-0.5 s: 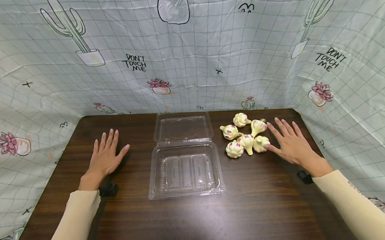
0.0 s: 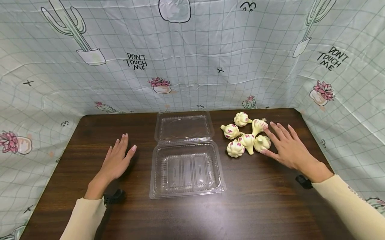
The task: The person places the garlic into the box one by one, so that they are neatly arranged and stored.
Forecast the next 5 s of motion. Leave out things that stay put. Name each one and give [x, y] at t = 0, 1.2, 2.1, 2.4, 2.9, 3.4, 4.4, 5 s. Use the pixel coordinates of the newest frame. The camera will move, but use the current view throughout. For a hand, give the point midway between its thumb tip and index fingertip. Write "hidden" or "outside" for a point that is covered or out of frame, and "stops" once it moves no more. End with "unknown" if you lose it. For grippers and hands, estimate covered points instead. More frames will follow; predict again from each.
white garlic bulb: [262, 143] [262, 143] [262, 143] [261, 144] [264, 142] [255, 141] [217, 146] [195, 151]
left hand: [135, 140] [153, 154] [157, 159] stops
right hand: [263, 139] [262, 144] [261, 143] [261, 143] [264, 142] [256, 140] [218, 146] [196, 151]

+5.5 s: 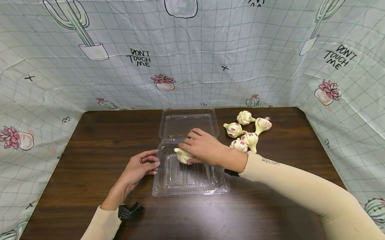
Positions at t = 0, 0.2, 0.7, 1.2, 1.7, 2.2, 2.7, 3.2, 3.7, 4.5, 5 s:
white garlic bulb: [184, 155] [181, 159] [177, 162] [178, 162] [178, 160] stops
purple-marked garlic bulb: [250, 140] [250, 140] [250, 140] [250, 140] [250, 140] [250, 140] [250, 140] [250, 140] [250, 140] [254, 142] [260, 142]
right hand: [186, 155] [183, 158] [176, 160] [176, 160] [180, 158] [198, 144] [231, 139] [252, 140] [253, 140] [255, 141] [261, 141]

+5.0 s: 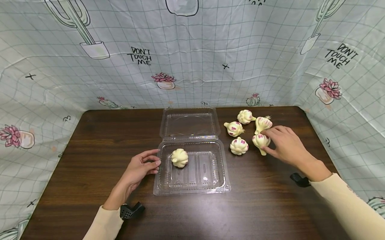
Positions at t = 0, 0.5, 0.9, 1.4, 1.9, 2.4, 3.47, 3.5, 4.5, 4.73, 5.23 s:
purple-marked garlic bulb: [260, 141] [254, 137] [235, 140] [214, 146] [204, 152] [201, 157] stops
right hand: [262, 140] [254, 135] [237, 139] [218, 146] [206, 152] [203, 154] [215, 149] [217, 148] [243, 146] [242, 147] [240, 150]

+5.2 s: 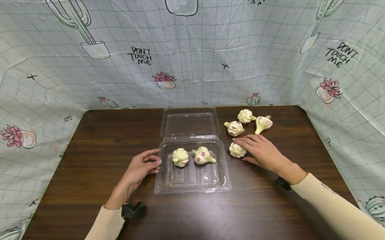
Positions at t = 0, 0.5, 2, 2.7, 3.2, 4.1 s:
purple-marked garlic bulb: [237, 149] [239, 149] [204, 157] [183, 170] [177, 176] [175, 178]
right hand: [240, 149] [241, 148] [206, 156] [185, 169] [178, 173] [182, 169]

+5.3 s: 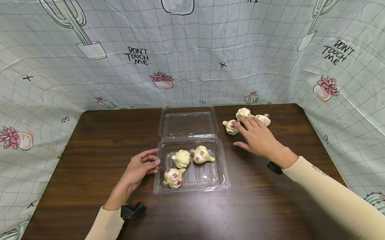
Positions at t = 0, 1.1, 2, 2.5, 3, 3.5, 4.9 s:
purple-marked garlic bulb: [232, 127] [230, 127] [230, 131] [233, 132] [218, 150] [208, 172] [209, 174]
right hand: [234, 132] [231, 128] [234, 131] [237, 133] [222, 150] [212, 170] [211, 172]

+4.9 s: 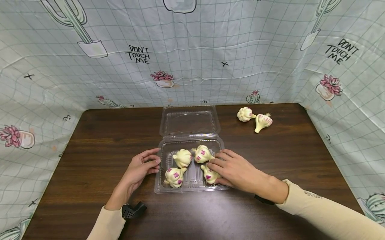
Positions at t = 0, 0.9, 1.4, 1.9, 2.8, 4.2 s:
purple-striped garlic bulb: [263, 121] [263, 121] [263, 121] [263, 121] [263, 121] [255, 131]
right hand: [212, 171] [231, 146] [256, 129] [269, 123] [264, 121] [252, 130]

